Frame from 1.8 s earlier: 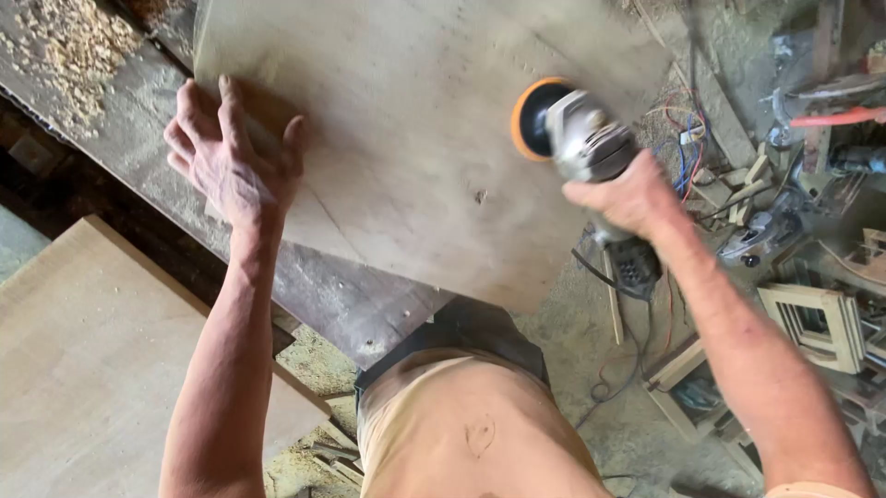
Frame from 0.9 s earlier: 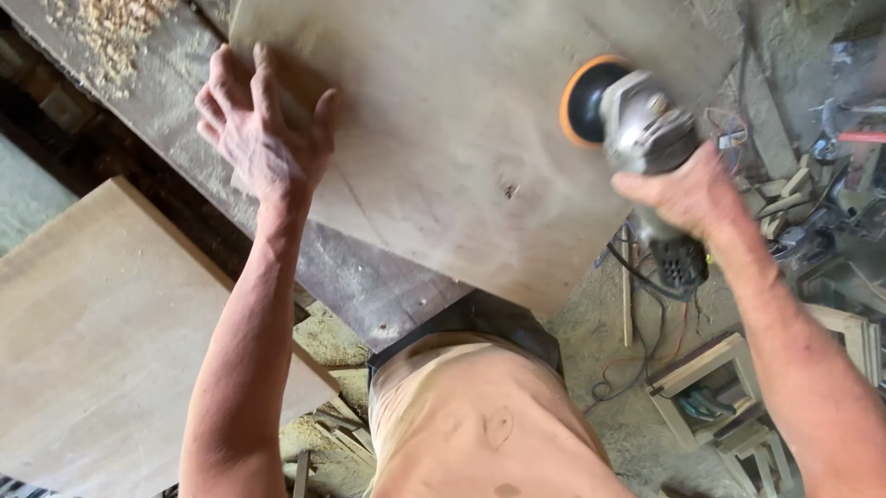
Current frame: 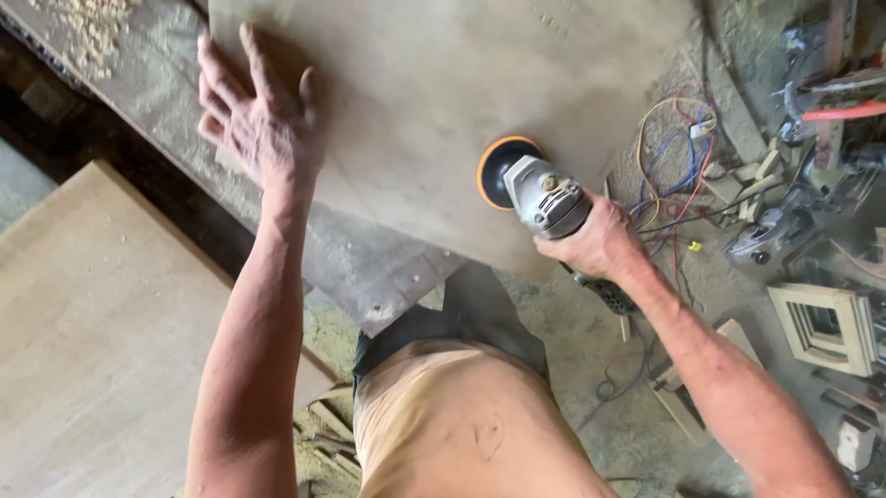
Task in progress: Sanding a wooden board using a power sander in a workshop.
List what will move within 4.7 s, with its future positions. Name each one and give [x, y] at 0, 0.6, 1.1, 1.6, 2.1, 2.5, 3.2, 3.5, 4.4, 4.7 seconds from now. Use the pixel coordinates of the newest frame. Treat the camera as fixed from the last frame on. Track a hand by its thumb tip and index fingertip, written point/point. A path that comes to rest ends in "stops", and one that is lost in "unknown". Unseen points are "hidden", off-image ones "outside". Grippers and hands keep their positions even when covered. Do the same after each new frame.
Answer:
angle grinder sander with orange disc: [545, 202] outside [612, 131] [532, 271] [538, 245] [600, 122] [628, 137] [596, 229] [622, 212] [631, 188]
pale wooden board with a knot: [446, 97] [437, 65] [447, 98] [466, 128] [462, 119] [456, 109] [461, 117] [469, 129] [459, 114] [455, 109]
left hand: [310, 73]/[243, 27] [308, 66]/[246, 22] [310, 78]/[243, 30] [337, 110]/[279, 87] [338, 108]/[278, 82] [337, 102]/[270, 71] [338, 107]/[275, 80] [338, 110]/[275, 85] [343, 106]/[272, 74] [340, 104]/[274, 75]
right hand: [537, 242]/[558, 213] [672, 52]/[679, 40] [607, 178]/[633, 162] [535, 308]/[555, 275] [540, 285]/[560, 251] [593, 171]/[613, 159] [620, 183]/[634, 164] [588, 271]/[613, 248] [609, 255]/[630, 249] [617, 234]/[633, 216]

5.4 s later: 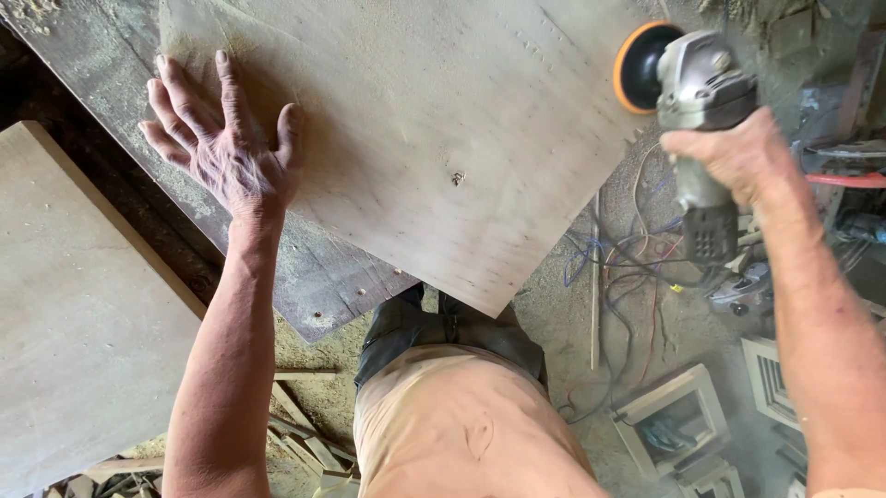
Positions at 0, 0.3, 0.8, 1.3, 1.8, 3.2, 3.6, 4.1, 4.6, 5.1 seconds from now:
angle grinder sander with orange disc: [700, 100] [673, 146] [611, 240] [591, 257] [548, 294] [632, 177] [694, 106] [619, 163] [521, 259] [541, 236]
pale wooden board with a knot: [413, 111] [411, 118] [431, 140] [431, 145] [432, 149] [418, 112] [410, 105] [419, 119] [431, 141] [426, 131]
left hand: [294, 99]/[220, 57] [291, 99]/[220, 55] [294, 108]/[223, 56] [294, 105]/[234, 73] [293, 105]/[238, 84] [293, 99]/[221, 50] [294, 98]/[222, 55] [293, 100]/[221, 54] [291, 103]/[233, 70] [293, 98]/[223, 54]
right hand: [666, 148]/[679, 123] [646, 191]/[662, 179] [585, 276]/[632, 288] [570, 298]/[600, 294] [535, 335]/[560, 300] [608, 222]/[629, 217] [662, 156]/[672, 142] [599, 214]/[618, 192] [516, 308]/[540, 268] [533, 281]/[563, 252]

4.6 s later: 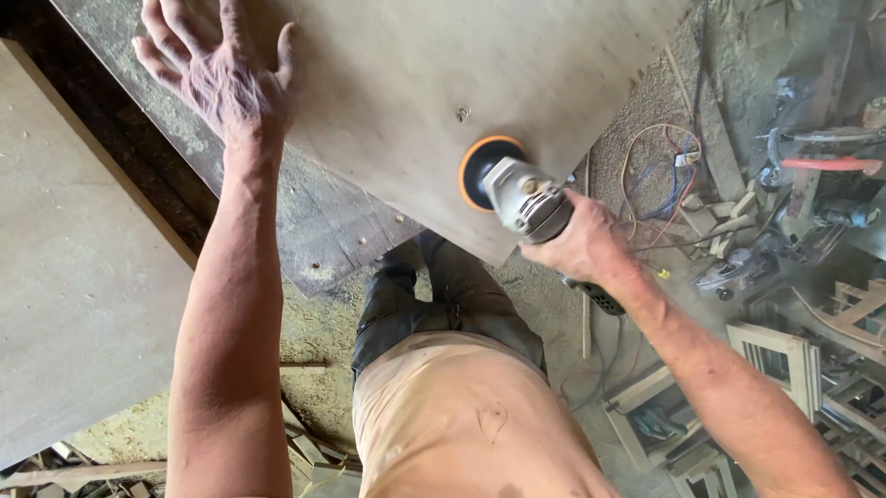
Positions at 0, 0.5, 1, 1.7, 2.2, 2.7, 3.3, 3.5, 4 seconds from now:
angle grinder sander with orange disc: [525, 199] [544, 175] [634, 43] [602, 77] [480, 224] [558, 86] outside outside [572, 26]
pale wooden board with a knot: [432, 75] [427, 63] [410, 21] [415, 47] [423, 61] [413, 31] outside outside [406, 12]
left hand: [288, 24]/outside [290, 16]/outside [285, 4]/outside [291, 17]/outside [288, 18]/outside [288, 11]/outside stops
right hand: [521, 247]/[544, 210] [538, 219]/[566, 193] [615, 99]/[633, 79] [589, 132]/[607, 112] [482, 265]/[506, 232] [547, 142]/[576, 114] outside [587, 14]/[628, 5] [555, 82]/[591, 78]

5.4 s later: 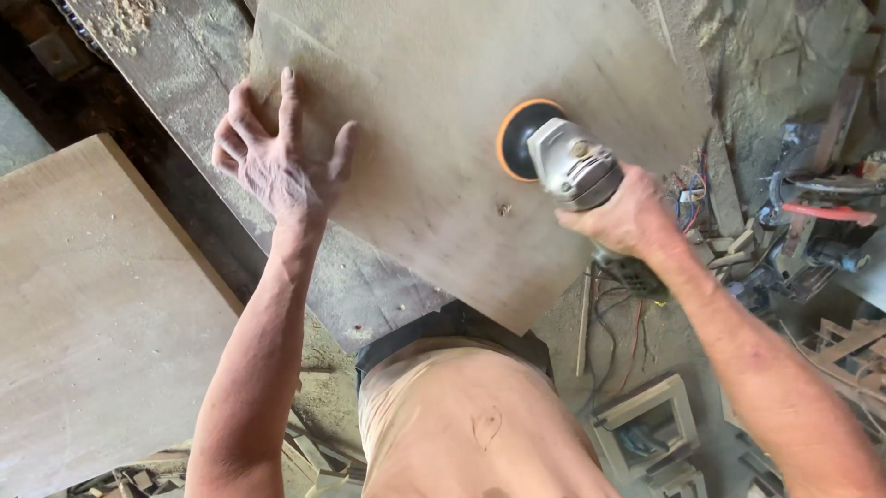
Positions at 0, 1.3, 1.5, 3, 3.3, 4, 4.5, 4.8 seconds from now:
angle grinder sander with orange disc: [572, 166] [602, 143] [543, 209] [631, 168] [542, 237] [598, 337] [554, 324] [397, 361]
pale wooden board with a knot: [468, 130] [465, 132] [465, 138] [464, 141] [466, 156] [451, 204] [462, 210] [461, 215]
left hand: [352, 118]/[286, 70] [353, 120]/[287, 75] [350, 120]/[284, 76] [349, 118]/[283, 71] [347, 117]/[282, 74] [345, 311]/[299, 292] [351, 335]/[343, 313] [317, 182]/[299, 129]
right hand: [558, 216]/[593, 189] [585, 194]/[607, 188] [534, 253]/[565, 231] [606, 215]/[627, 195] [532, 282]/[561, 263] [571, 373]/[581, 366] [523, 368]/[539, 346] [413, 405]/[437, 361]

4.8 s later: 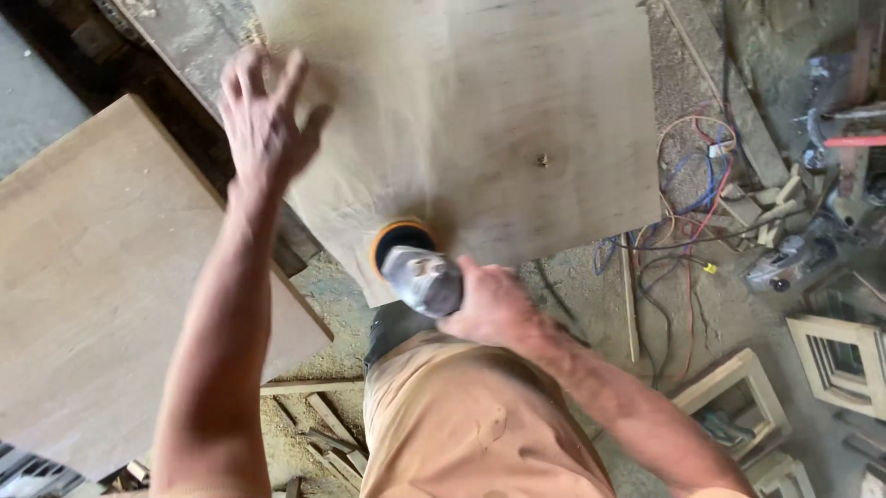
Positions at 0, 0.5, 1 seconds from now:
angle grinder sander with orange disc: [419, 277] [626, 117] [346, 229]
pale wooden board with a knot: [464, 127] [456, 124] [420, 131]
left hand: [322, 111]/[297, 51] [310, 58]/[284, 3] [275, 62]/[285, 39]
right hand: [440, 316]/[461, 276] [599, 159]/[613, 154] [349, 271]/[387, 236]

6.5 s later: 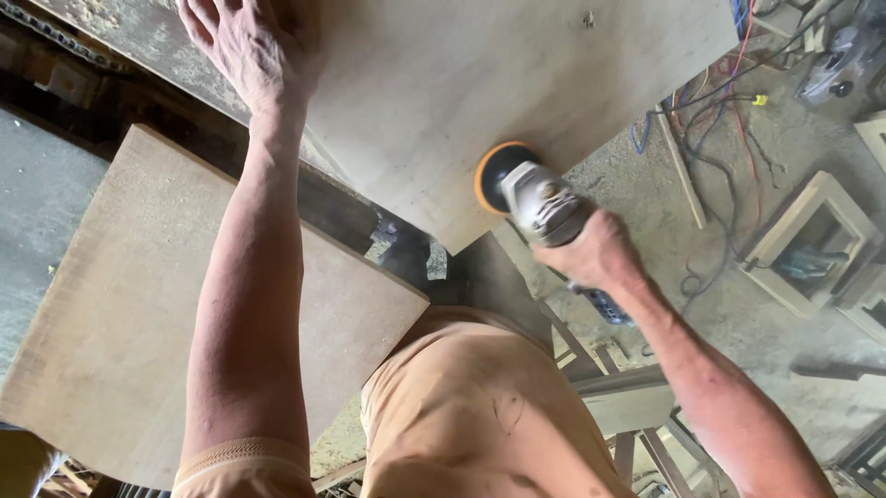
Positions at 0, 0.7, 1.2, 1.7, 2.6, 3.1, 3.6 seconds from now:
angle grinder sander with orange disc: [540, 206] [689, 50] [482, 199] [568, 183] [639, 146] [481, 246] [604, 174]
pale wooden board with a knot: [491, 72] [484, 69] [495, 64] [494, 61] [492, 56] [492, 65] [494, 54]
left hand: outside outside [286, 7]/[284, 18] unknown
right hand: [536, 250]/[559, 233] [656, 98]/[667, 87] [493, 244]/[512, 209] [557, 230]/[579, 213] [617, 191]/[629, 170] [494, 290]/[516, 254] [585, 218]/[600, 206]

